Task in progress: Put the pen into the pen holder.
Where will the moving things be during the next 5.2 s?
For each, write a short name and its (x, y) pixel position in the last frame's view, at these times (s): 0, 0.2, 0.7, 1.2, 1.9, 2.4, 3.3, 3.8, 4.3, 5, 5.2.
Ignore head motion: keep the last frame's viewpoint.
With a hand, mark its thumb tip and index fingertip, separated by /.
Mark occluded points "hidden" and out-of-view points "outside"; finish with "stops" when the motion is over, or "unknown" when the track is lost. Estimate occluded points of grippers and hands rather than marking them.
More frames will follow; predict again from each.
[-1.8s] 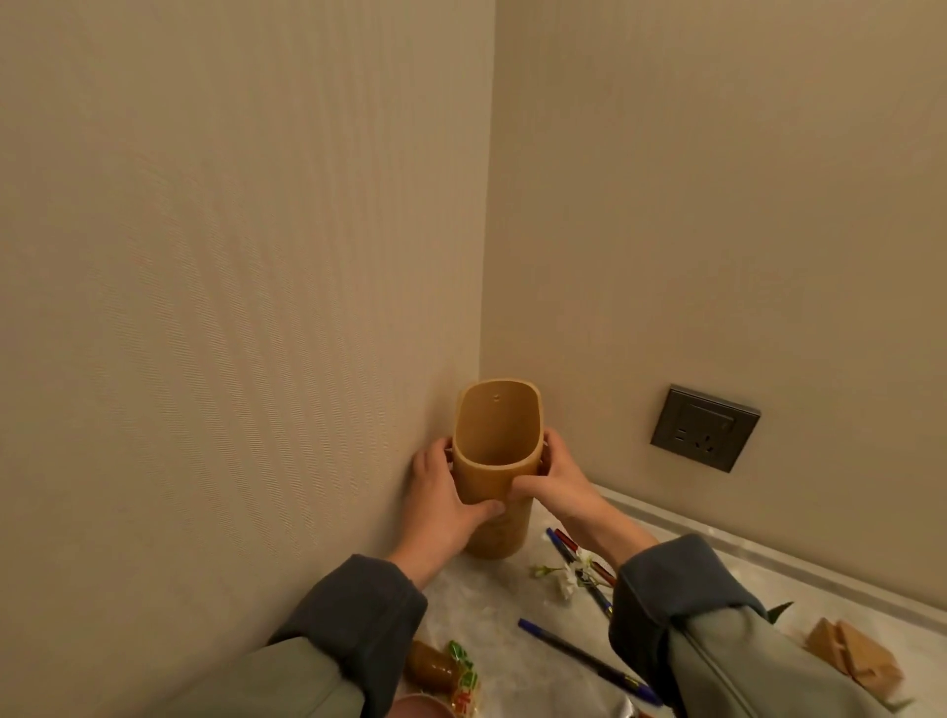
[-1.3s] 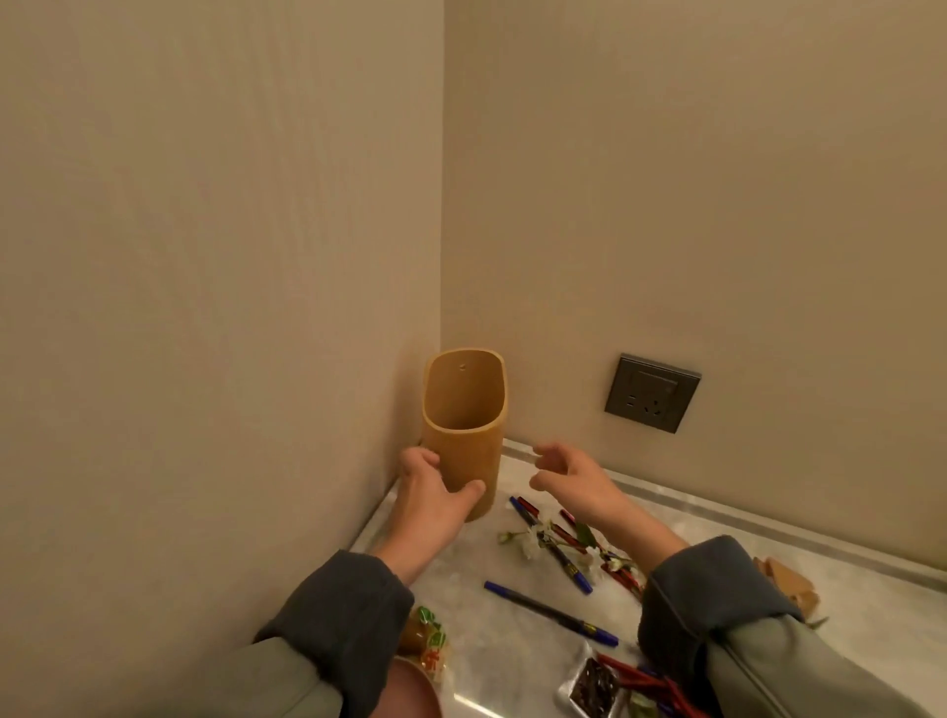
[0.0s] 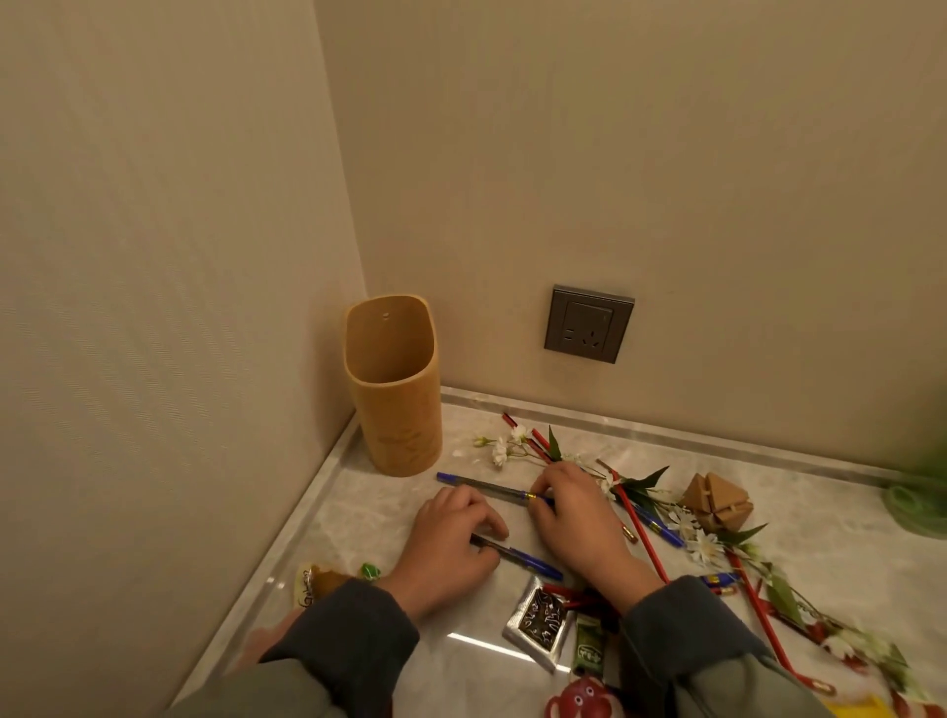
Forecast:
bunch of blue pens: (512, 555) (514, 548) (540, 500) (614, 485) (621, 487) (614, 464) (650, 493) (645, 457) (546, 430) (410, 297) (410, 336)
blue capped pen: (496, 489) (501, 483) (551, 493) (621, 479) hidden hidden hidden hidden hidden hidden hidden
blue capped pen: (654, 523) (654, 523) (654, 523) (654, 523) (660, 510) (680, 482) (664, 486) hidden hidden hidden hidden
red pencil: hidden hidden hidden (664, 563) (664, 563) (664, 563) (664, 562) (669, 473) (550, 480) hidden hidden
left hand: (498, 544)/(511, 530) (511, 543)/(514, 528) (529, 497)/(532, 491) (595, 498)/(602, 513) (620, 494)/(626, 504) (610, 471)/(630, 467) (635, 503)/(653, 503) (635, 470)/(661, 470) (546, 419)/(568, 430) (419, 316)/(427, 324) (421, 357)/(406, 368)
right hand: (527, 494)/(527, 490) (535, 484)/(533, 479) (590, 466)/(575, 479) (677, 494)/(658, 479) (648, 510)/(640, 499) (683, 437)/(680, 425) (661, 571)/(669, 574) (682, 439)/(677, 448) (545, 379)/(541, 395) (408, 279)/(402, 285) (410, 336)/(405, 343)

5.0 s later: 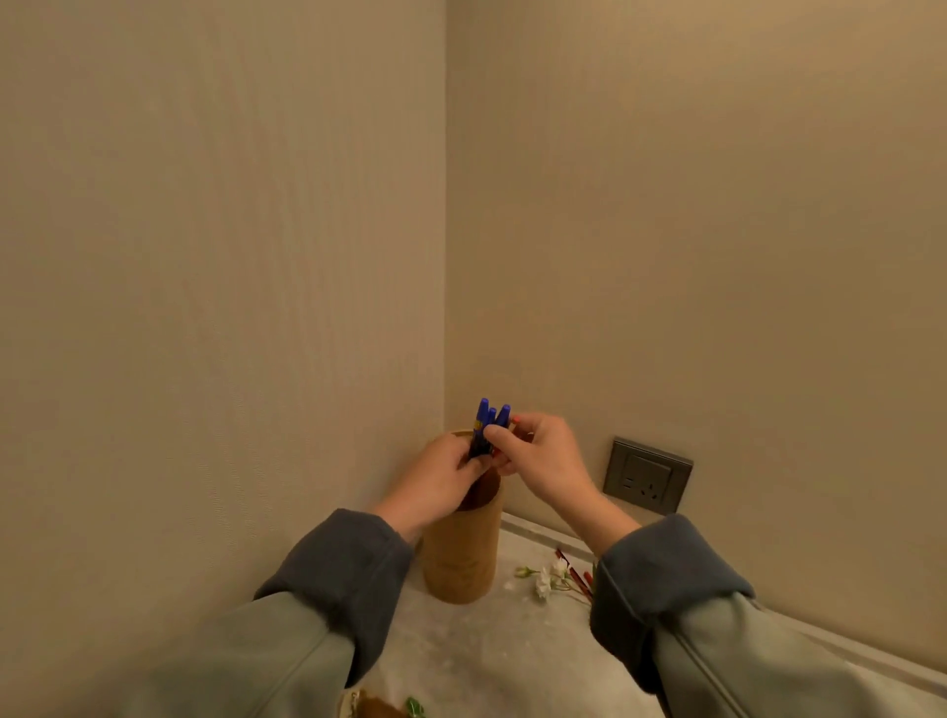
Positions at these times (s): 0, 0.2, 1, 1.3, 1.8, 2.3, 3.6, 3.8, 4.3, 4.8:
bunch of blue pens: (487, 440) (480, 470) (443, 492) stops
bunch of red pencils and blue pen: (627, 646) (627, 646) (627, 646) (627, 646) (609, 636) (615, 659) (649, 701) (648, 699) (644, 683) (620, 583)
left hand: (491, 454)/(496, 460) (487, 489)/(472, 497) (561, 524)/(557, 491) (623, 618)/(621, 602) (605, 649)/(620, 599) (628, 660)/(642, 638) (661, 717)/outside outside (661, 712)/outside (641, 633)/(646, 642)
right hand: (488, 426)/(483, 432) (481, 471)/(476, 477) (599, 510)/(593, 501) (649, 612)/(639, 615) (639, 663)/(643, 662) (658, 684)/(659, 671) outside/(743, 711) outside outside (708, 691)/(707, 689)

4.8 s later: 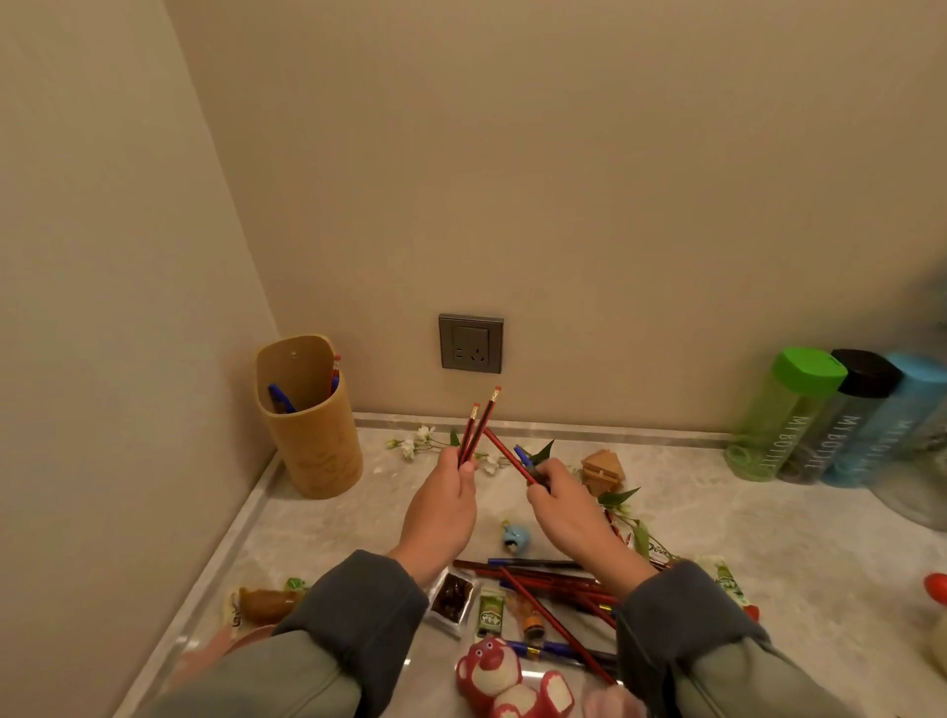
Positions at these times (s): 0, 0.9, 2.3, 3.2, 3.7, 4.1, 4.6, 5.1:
bunch of red pencils and blue pen: (472, 438) (422, 447) (286, 291) (315, 366) (314, 385) (275, 397) stops
bunch of pens and red pencils: (536, 567) (536, 567) (536, 567) (536, 567) (536, 567) (536, 567) (536, 567) (580, 570)
left hand: (472, 458)/(478, 464) (420, 452)/(422, 453) (296, 309)/(306, 318) (320, 386)/(325, 384) (314, 392)/(317, 378) (356, 386)/(355, 350) (547, 497)/(562, 468) (566, 574)/(578, 545)
right hand: (527, 484)/(528, 484) (421, 494)/(444, 467) (285, 282)/(269, 285) (312, 374)/(309, 385) (333, 396)/(328, 378) (394, 399)/(388, 376) (561, 499)/(551, 488) (607, 574)/(592, 549)

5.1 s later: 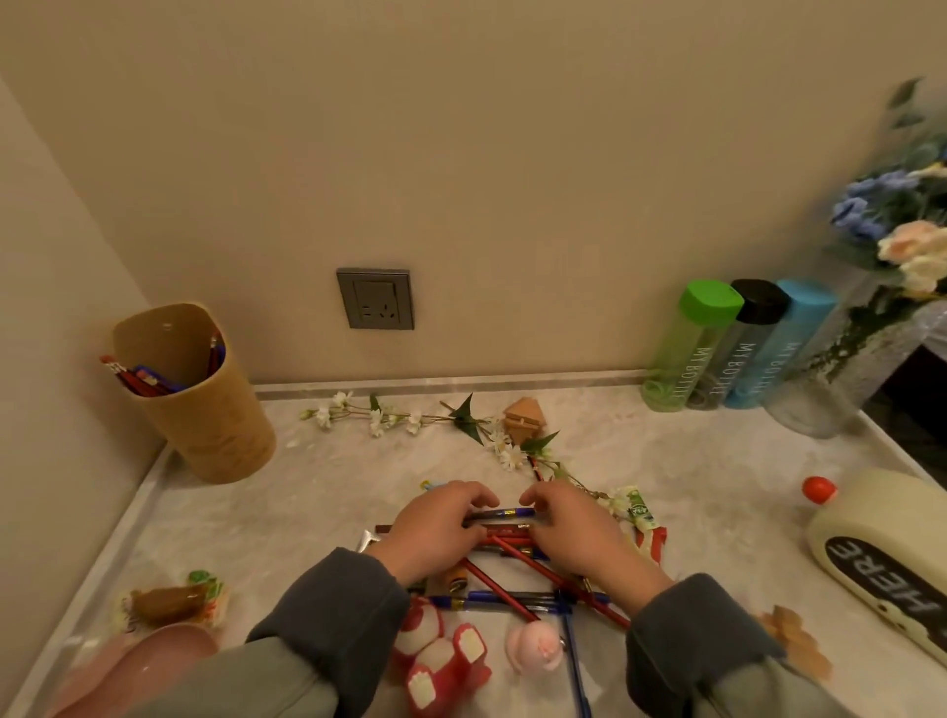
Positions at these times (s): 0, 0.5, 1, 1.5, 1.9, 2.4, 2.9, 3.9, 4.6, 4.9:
bunch of pens and red pencils: (500, 520) (505, 523) (494, 482) (455, 432) (407, 425) (354, 420) (264, 361) (202, 354) (163, 378) (163, 378)
left hand: (489, 524)/(501, 495) (484, 519)/(498, 503) (490, 485)/(488, 477) (451, 437)/(460, 450) (407, 430)/(422, 441) (350, 433)/(368, 451) (264, 377)/(286, 393) (186, 355)/(172, 314) (471, 487)/(481, 473) (486, 539)/(500, 516)
right hand: (529, 519)/(516, 496) (535, 522)/(522, 513) (520, 481)/(516, 466) (479, 435)/(480, 420) (427, 405)/(427, 387) (365, 384)/(357, 388) (253, 332)/(249, 331) (214, 352)/(203, 325) (489, 461)/(485, 455) (523, 574)/(528, 554)

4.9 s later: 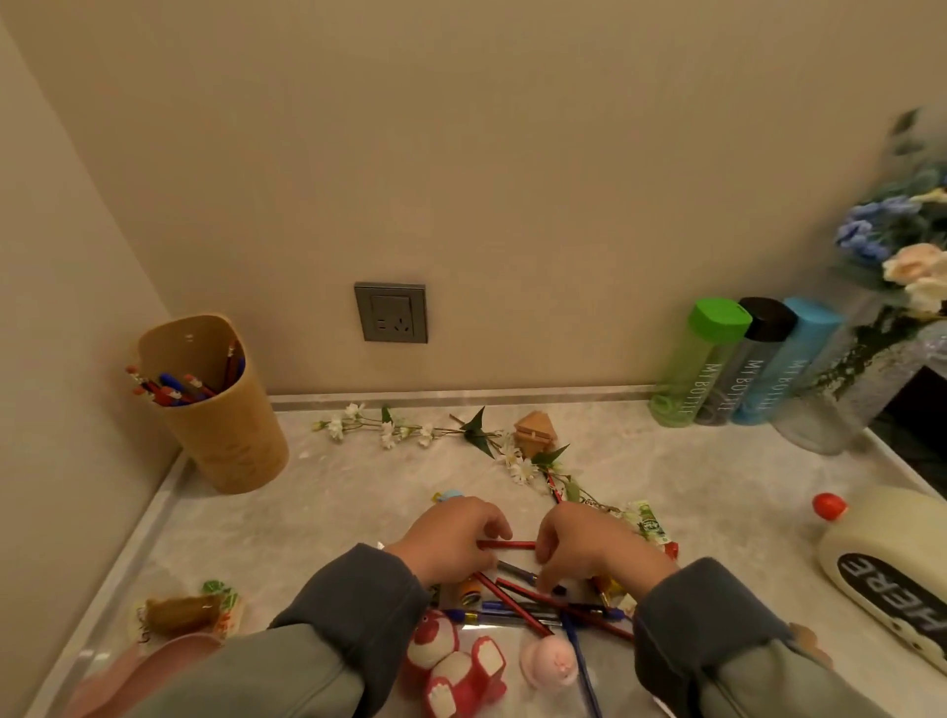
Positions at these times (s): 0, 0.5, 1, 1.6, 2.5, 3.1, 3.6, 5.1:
blue pen and red pencil bunch: (518, 571) (521, 530) (545, 504) (550, 432) (463, 452) (436, 435) (276, 414) (184, 329)
red pencil: (511, 545) (511, 545) (511, 545) (511, 545) (485, 545) (448, 472) (336, 390) (212, 311)
left hand: (499, 552)/(513, 529) (502, 519)/(506, 513) (526, 506)/(527, 509) (530, 439)/(533, 434) (453, 465)/(456, 462) (424, 446)/(426, 447) (287, 430)/(298, 438) (206, 348)/(206, 355)
right hand: (536, 587)/(540, 568) (539, 536)/(533, 531) (564, 563)/(583, 544) (560, 444)/(555, 440) (509, 536)/(503, 534) (444, 462)/(470, 452) (338, 377)/(330, 393) (199, 323)/(191, 323)

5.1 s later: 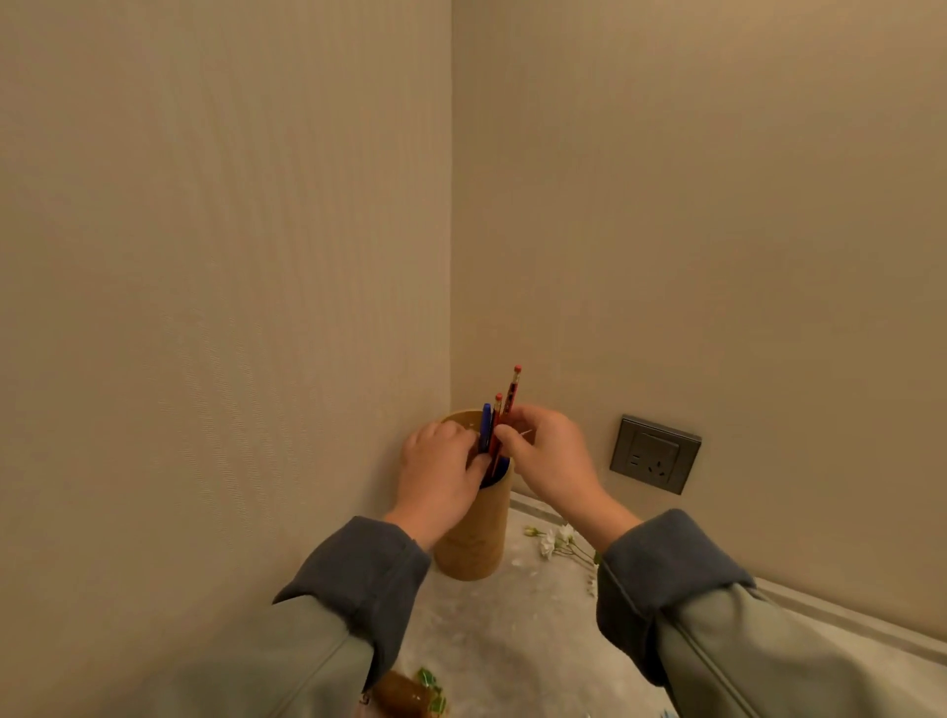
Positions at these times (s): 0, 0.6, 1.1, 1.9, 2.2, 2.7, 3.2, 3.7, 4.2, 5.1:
blue pen and red pencil bunch: (493, 432) (477, 464) (463, 493) hidden hidden hidden hidden hidden hidden hidden
pair of red pencils: outside outside outside outside outside outside (651, 627) (584, 517) (518, 388) (483, 456)
left hand: (490, 446)/(484, 448) (523, 477)/(526, 435) (715, 681)/(742, 649) outside outside outside/(748, 681) (643, 625)/(628, 613) (554, 557)/(565, 568) (499, 425)/(508, 413) (469, 425)/(484, 400)
right hand: (497, 425)/(488, 422) (546, 485)/(536, 458) (741, 679)/(726, 647) outside outside outside/(722, 705) (677, 601)/(671, 580) (593, 506)/(580, 507) (512, 380)/(510, 377) (494, 437)/(493, 418)

